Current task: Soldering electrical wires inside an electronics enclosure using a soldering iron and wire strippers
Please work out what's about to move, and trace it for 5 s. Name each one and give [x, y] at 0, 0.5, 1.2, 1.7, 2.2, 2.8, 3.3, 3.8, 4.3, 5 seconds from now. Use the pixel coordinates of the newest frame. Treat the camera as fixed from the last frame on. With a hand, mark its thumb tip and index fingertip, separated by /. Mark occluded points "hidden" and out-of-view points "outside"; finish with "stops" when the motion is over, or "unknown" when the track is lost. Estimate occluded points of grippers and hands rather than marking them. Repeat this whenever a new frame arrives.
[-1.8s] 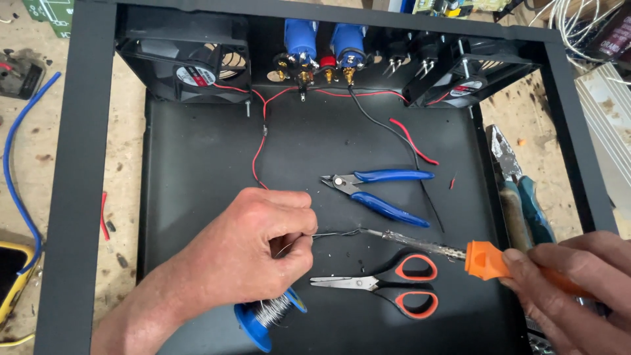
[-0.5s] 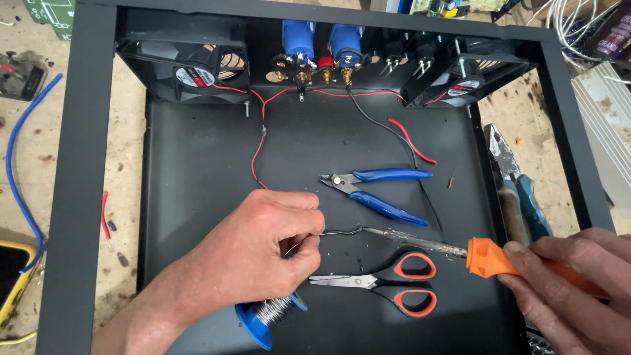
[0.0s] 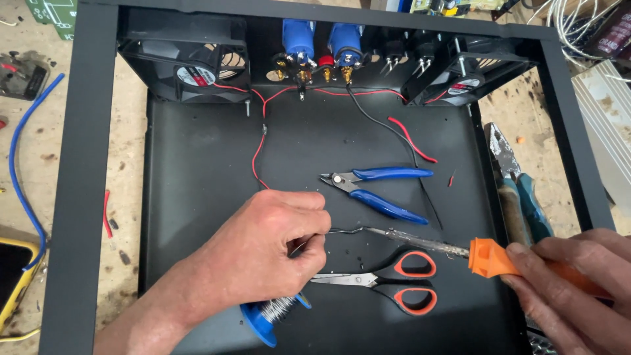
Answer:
orange-handled soldering iron: [485, 257] [485, 258] [485, 258] [480, 256] [489, 256] [481, 257] [482, 257] [483, 257] [486, 255] [427, 244]
left hand: [305, 238]/[285, 252] [308, 239]/[290, 253] [310, 238]/[295, 250] [313, 239]/[296, 249] [312, 238]/[296, 253] [315, 239]/[299, 249] [318, 237]/[303, 249] [318, 237]/[302, 249] [317, 236]/[300, 252] [263, 257]/[250, 272]
right hand: [514, 289]/[512, 250] [515, 289]/[512, 248] [522, 288]/[513, 249] [514, 284]/[509, 244] [528, 287]/[519, 245] [513, 287]/[509, 247] [517, 287]/[512, 245] [512, 289]/[509, 249] [530, 289]/[517, 241] [457, 272]/[449, 228]

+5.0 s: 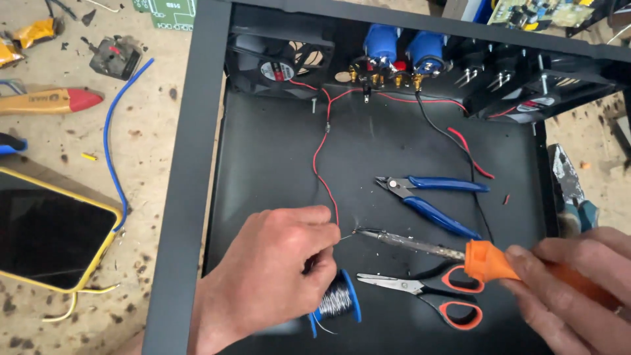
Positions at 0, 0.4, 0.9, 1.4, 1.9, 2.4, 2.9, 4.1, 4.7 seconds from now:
left hand: [318, 251]/[307, 263] [316, 247]/[304, 260] [314, 248]/[305, 258] [317, 249]/[305, 259] [318, 247]/[306, 258] [320, 248]/[310, 256] [326, 245]/[319, 257] [322, 244]/[305, 263] [322, 242]/[308, 261]
right hand: [513, 293]/[511, 247] [517, 301]/[512, 257] [510, 297]/[508, 257] [511, 299]/[505, 264] [514, 297]/[510, 262] [512, 297]/[506, 264] [514, 300]/[504, 266] [516, 300]/[518, 260] [514, 300]/[505, 264]

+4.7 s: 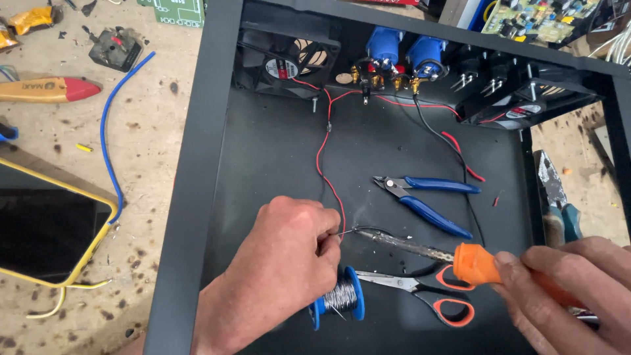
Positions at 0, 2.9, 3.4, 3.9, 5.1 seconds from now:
orange-handled soldering iron: [471, 263] hidden [592, 242] [602, 184] [457, 207]
blue spool of solder wire: [337, 297] [313, 299] [320, 302] [334, 299] [383, 316]
left hand: [320, 239]/[307, 257] [365, 225]/[373, 239] [368, 222]/[376, 238] [363, 295]/[333, 216] [406, 297]/[407, 297]

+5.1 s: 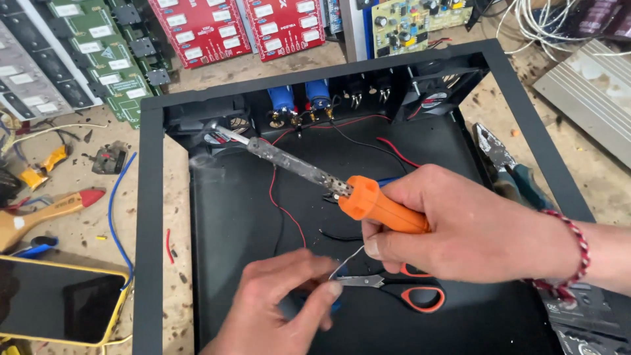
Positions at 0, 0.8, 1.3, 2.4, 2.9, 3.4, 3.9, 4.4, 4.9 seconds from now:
orange-handled soldering iron: [357, 197] [382, 181] [414, 192] [408, 199] stops
blue spool of solder wire: [315, 299] [278, 331] [274, 323] [276, 320] [279, 320] [281, 321] stops
left hand: [337, 280]/[341, 280] [289, 253]/[291, 276] [274, 248]/[257, 277] [277, 251]/[263, 275] [280, 254]/[269, 275] [282, 253]/[272, 274] stops
right hand: [368, 245]/[390, 264] [396, 203]/[385, 161] [434, 199]/[421, 170] [427, 203]/[414, 178] [429, 204]/[414, 179] [428, 201]/[414, 175] [427, 201]/[413, 177] [427, 208]/[414, 177] [427, 210]/[413, 177]

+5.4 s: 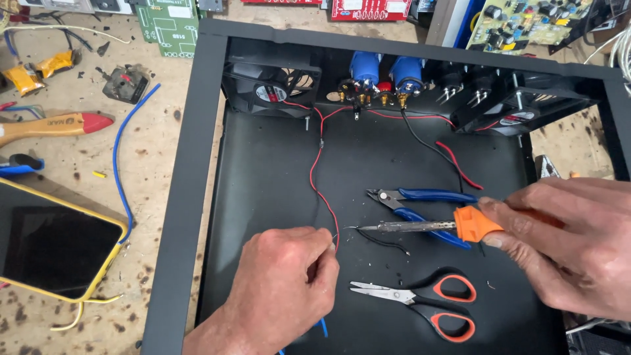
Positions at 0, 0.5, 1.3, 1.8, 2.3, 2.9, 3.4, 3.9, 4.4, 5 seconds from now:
orange-handled soldering iron: [470, 224] [469, 223] [525, 238] [540, 261] [535, 261] [533, 261] [528, 262] stops
blue spool of solder wire: [308, 333] [308, 333] [336, 348] [361, 349] [360, 347] [361, 346] [360, 346] [361, 343] stops
left hand: [315, 255]/[306, 275] [317, 253]/[308, 275] [342, 270]/[332, 291] [366, 273]/[362, 287] [369, 271]/[362, 286] [368, 271]/[361, 285] [367, 272]/[359, 285] [368, 268]/[360, 282] stops
right hand: [492, 240]/[482, 203] [492, 238]/[478, 201] [557, 258]/[548, 210] [577, 287]/[554, 239] [568, 287]/[551, 240] [568, 288]/[553, 241] [577, 292]/[550, 245] [593, 282]/[553, 246] [586, 268]/[553, 247] [578, 272]/[551, 247]

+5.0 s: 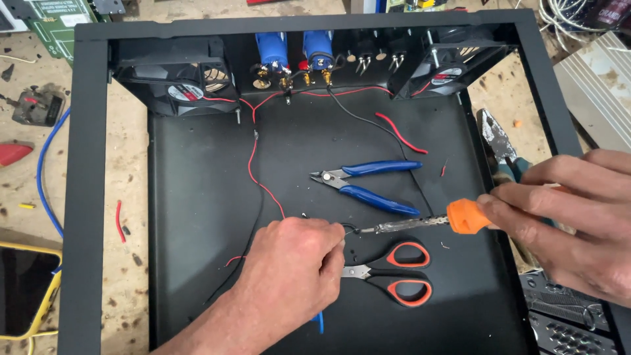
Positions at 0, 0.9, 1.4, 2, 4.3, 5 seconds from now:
orange-handled soldering iron: [463, 216] [467, 214] [470, 216] [468, 215] [594, 152] [626, 159]
blue spool of solder wire: [318, 321] [320, 322] [323, 322] [325, 321] hidden [221, 294]
left hand: [323, 248]/[311, 264] [322, 249]/[314, 264] [326, 249]/[319, 265] [328, 248]/[323, 264] [193, 263]/[201, 233] [262, 253]/[275, 234]
right hand: [511, 219]/[482, 199] [528, 214]/[488, 194] [521, 220]/[489, 196] [523, 219]/[489, 195] [610, 178]/[618, 161] [435, 205]/[466, 185]

